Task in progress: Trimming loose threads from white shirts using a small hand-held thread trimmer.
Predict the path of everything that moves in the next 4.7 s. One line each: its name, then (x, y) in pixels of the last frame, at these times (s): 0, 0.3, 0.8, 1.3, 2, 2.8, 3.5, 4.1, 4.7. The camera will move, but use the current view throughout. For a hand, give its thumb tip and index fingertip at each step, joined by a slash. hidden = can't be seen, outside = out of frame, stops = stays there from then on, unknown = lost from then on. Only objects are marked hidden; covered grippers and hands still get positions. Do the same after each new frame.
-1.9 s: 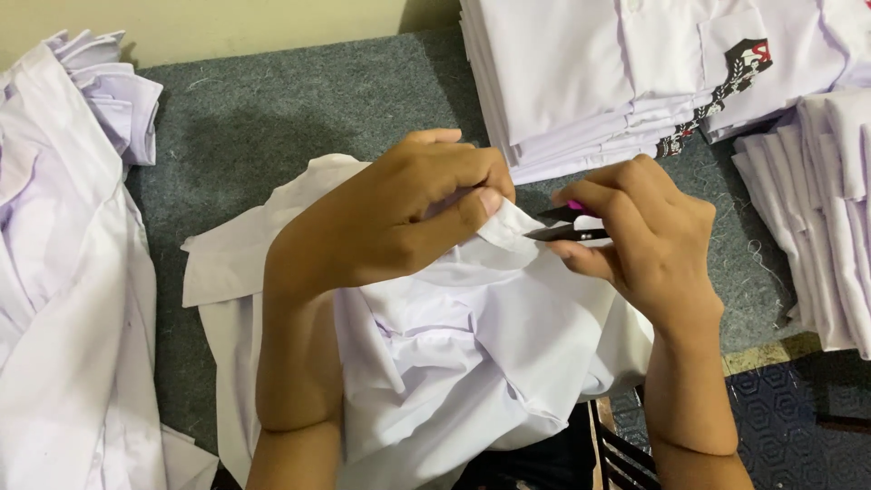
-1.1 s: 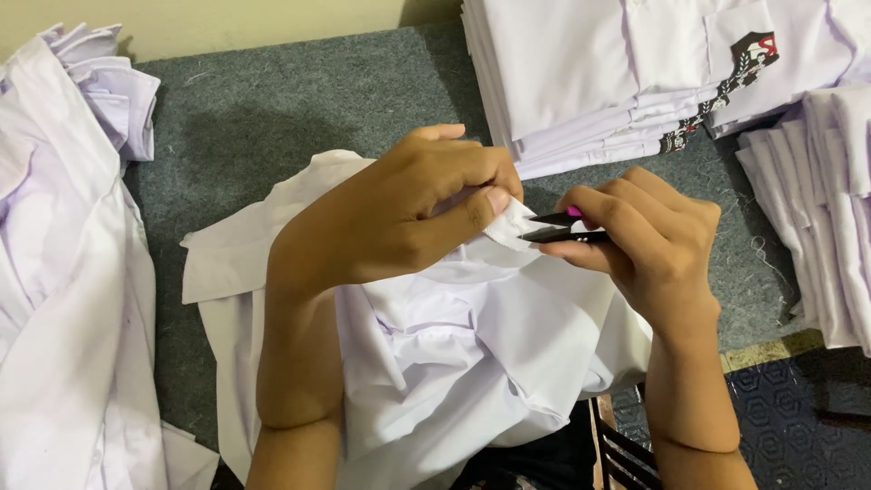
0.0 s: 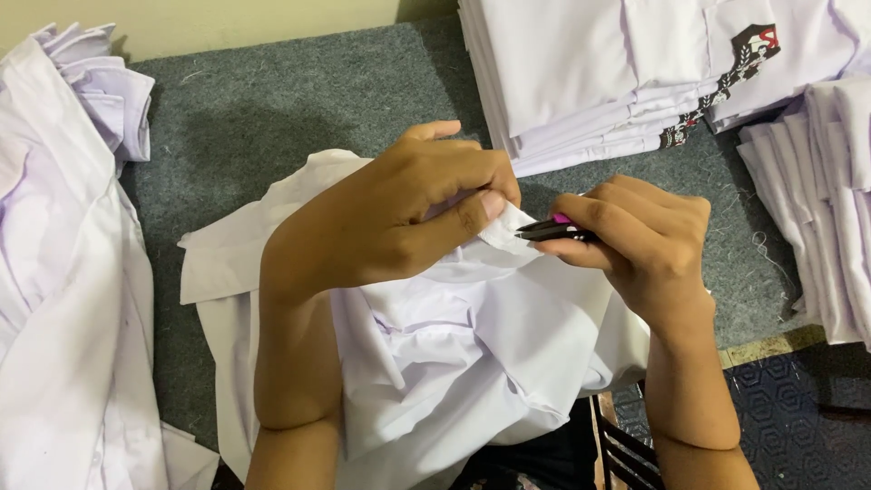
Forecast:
black and pink thread trimmer: (558, 229) (559, 229) (584, 217) (566, 236) (566, 229) (583, 254) (610, 245) (617, 230) (588, 222)
left hand: (503, 199)/(501, 225) (503, 198)/(501, 228) (502, 199)/(500, 227) (510, 204)/(507, 229) (513, 206)/(516, 229) (512, 196)/(508, 225) (515, 196)/(511, 224) (519, 194)/(518, 216) (522, 200)/(526, 224)
right hand: (545, 242)/(561, 213) (545, 240)/(562, 217) (556, 239)/(582, 206) (549, 254)/(571, 216) (554, 242)/(578, 219) (542, 247)/(541, 228) (521, 247)/(544, 221) (550, 218)/(557, 220) (563, 257)/(593, 200)

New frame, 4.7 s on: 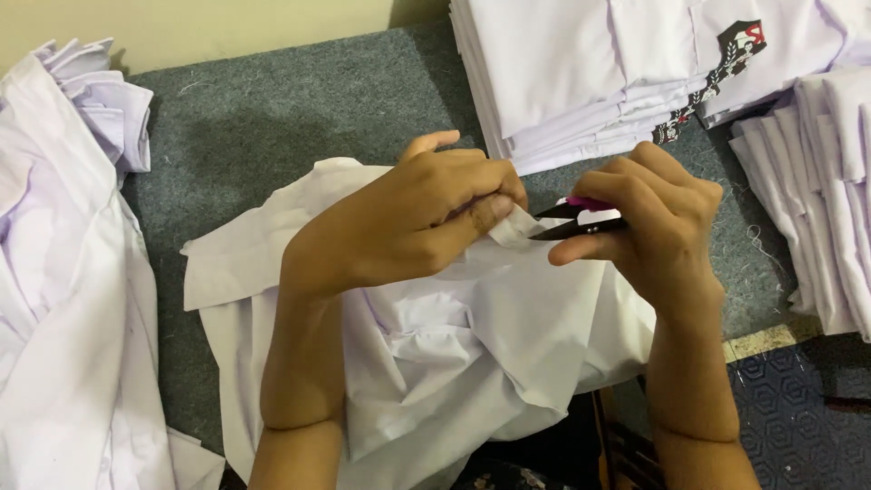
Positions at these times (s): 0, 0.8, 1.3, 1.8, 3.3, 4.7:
white shirt: (438, 338) (435, 338) (437, 337) (437, 337) (450, 332) (445, 282)
black and pink thread trimmer: (577, 219) (562, 231) (560, 234) (595, 189) (591, 188) (721, 240)
left hand: (509, 200)/(516, 223) (510, 210)/(521, 234) (517, 209)/(520, 236) (512, 205)/(519, 229) (512, 191)/(498, 190) (234, 3)/(225, 22)
right hand: (553, 254)/(581, 198) (543, 249)/(572, 206) (541, 247)/(572, 213) (579, 204)/(606, 184) (523, 209)/(584, 194) (690, 250)/(701, 256)

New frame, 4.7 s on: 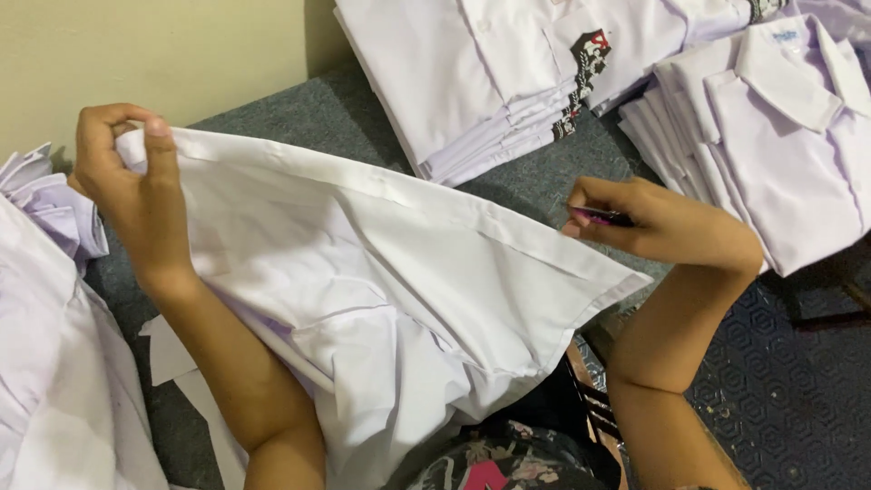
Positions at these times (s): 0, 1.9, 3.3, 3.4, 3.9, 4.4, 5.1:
white shirt: (381, 299) (426, 296) (340, 300) (340, 295) (323, 289) (317, 286) (309, 281)
black and pink thread trimmer: (599, 216) (772, 198) (343, 97) (352, 95) (386, 140) (339, 190) (364, 139)
left hand: (154, 114)/(151, 126) (339, 165)/(312, 123) (280, 228)/(320, 184) (287, 197)/(280, 199) (267, 180)/(256, 202) (268, 162)/(272, 181) (256, 160)/(230, 191)
right hand: (578, 229)/(588, 232) (737, 219)/(760, 214) (303, 154)/(342, 122) (310, 149)/(352, 121) (309, 172)/(362, 141) (286, 211)/(311, 201) (321, 181)/(358, 151)

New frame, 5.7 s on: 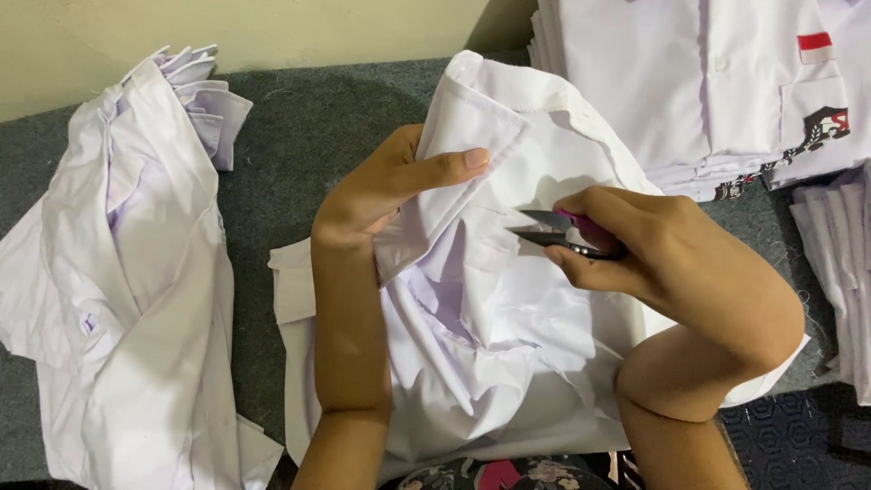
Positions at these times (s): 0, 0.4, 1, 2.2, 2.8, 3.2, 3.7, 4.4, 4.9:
black and pink thread trimmer: (565, 233) (558, 220) (546, 224) (544, 220) (577, 193) (536, 221) (585, 170) (539, 167) (661, 79)
left hand: (483, 160)/(466, 174) (481, 162)/(468, 179) (482, 165)/(455, 185) (480, 163)/(454, 184) (476, 159)/(479, 167) (477, 155)/(477, 165) (478, 159)/(482, 167) (474, 147)/(475, 170) (462, 156)/(477, 154)
right hand: (556, 263)/(581, 237) (541, 250)/(560, 213) (534, 249)/(547, 221) (533, 244)/(542, 227) (555, 226)/(565, 187) (562, 215)/(499, 199) (553, 172)/(548, 159) (540, 173)/(528, 154) (614, 68)/(642, 31)

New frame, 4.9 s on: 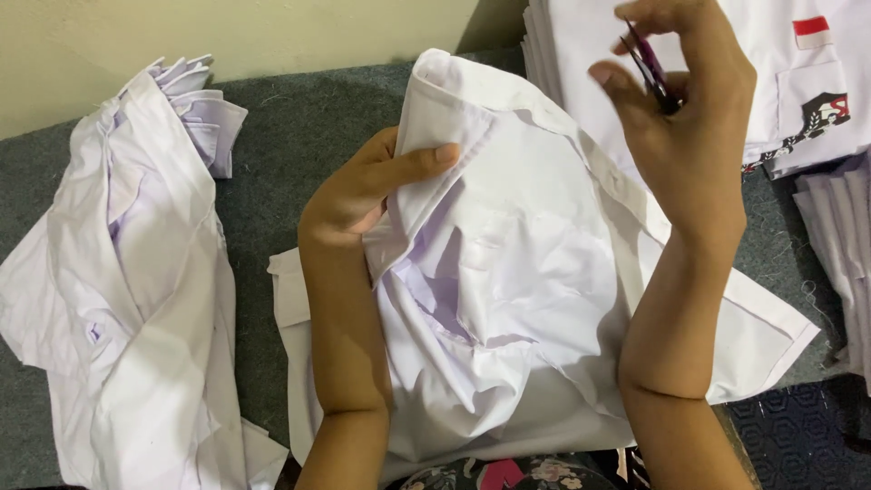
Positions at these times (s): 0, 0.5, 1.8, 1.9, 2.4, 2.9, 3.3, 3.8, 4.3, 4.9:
white shirt: (497, 293) (497, 293) (499, 293) (502, 293) (505, 290) (501, 290) (500, 321) (493, 336) (500, 344) (499, 332)
black and pink thread trimmer: (651, 68) (560, 182) (614, 72) (628, 75) (590, 112) (566, 109) (613, 118) (498, 270) (550, 300) (558, 315)
left hand: (452, 154)/(468, 151) (458, 146)/(468, 156) (446, 148)/(460, 149) (440, 150)/(453, 151) (435, 126)/(436, 133) (446, 110)/(399, 138) (380, 145)/(372, 121) (442, 296)/(434, 290) (454, 287)/(445, 281) (286, 339)/(284, 344)
right hand: (603, 59)/(628, 21) (515, 200)/(533, 166) (582, 54)/(607, 60) (590, 42)/(605, 51) (550, 113)/(572, 140) (533, 138)/(553, 100) (592, 133)/(608, 103) (496, 287)/(503, 268) (538, 315)/(541, 296) (536, 329)/(540, 314)

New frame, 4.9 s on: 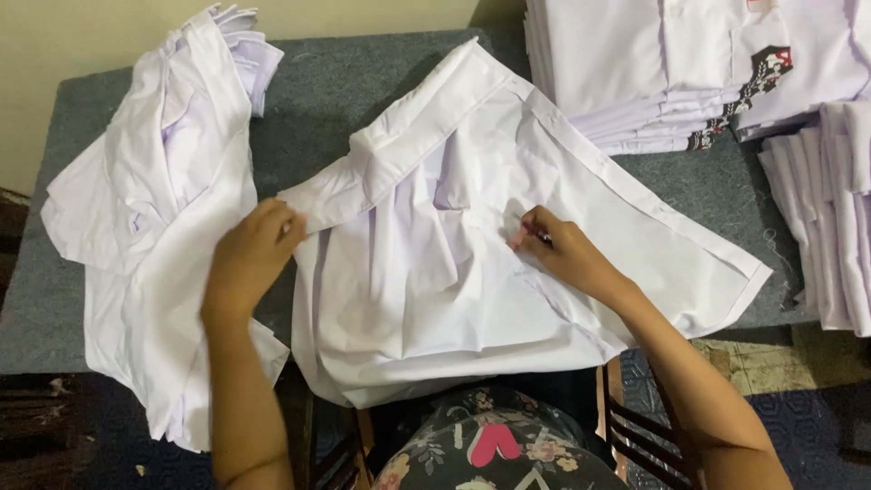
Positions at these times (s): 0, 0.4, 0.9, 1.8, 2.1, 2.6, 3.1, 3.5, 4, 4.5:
white shirt: (483, 245) (474, 246) (476, 265) (481, 249) (462, 238) (450, 227) (451, 232) (444, 188) (442, 188) (435, 208)
black and pink thread trimmer: (536, 233) (530, 236) (549, 263) (545, 258) (566, 244) (674, 203) (650, 207) (679, 200) (672, 212) (666, 228)
left hand: (300, 227)/(297, 237) (367, 267)/(376, 247) (432, 248)/(434, 246) (466, 199)/(462, 194) (434, 157)/(424, 152) (395, 173)/(390, 155) (358, 239)/(325, 248) (302, 88)/(290, 81) (489, 323)/(492, 303) (469, 342)/(458, 342)
right hand: (516, 244)/(520, 234) (507, 267)/(522, 243) (543, 287)/(546, 267) (536, 290)/(549, 260) (547, 271)/(564, 246) (636, 221)/(662, 215) (624, 215)/(634, 213) (644, 202)/(671, 211) (634, 222)/(652, 230) (638, 242)/(676, 242)

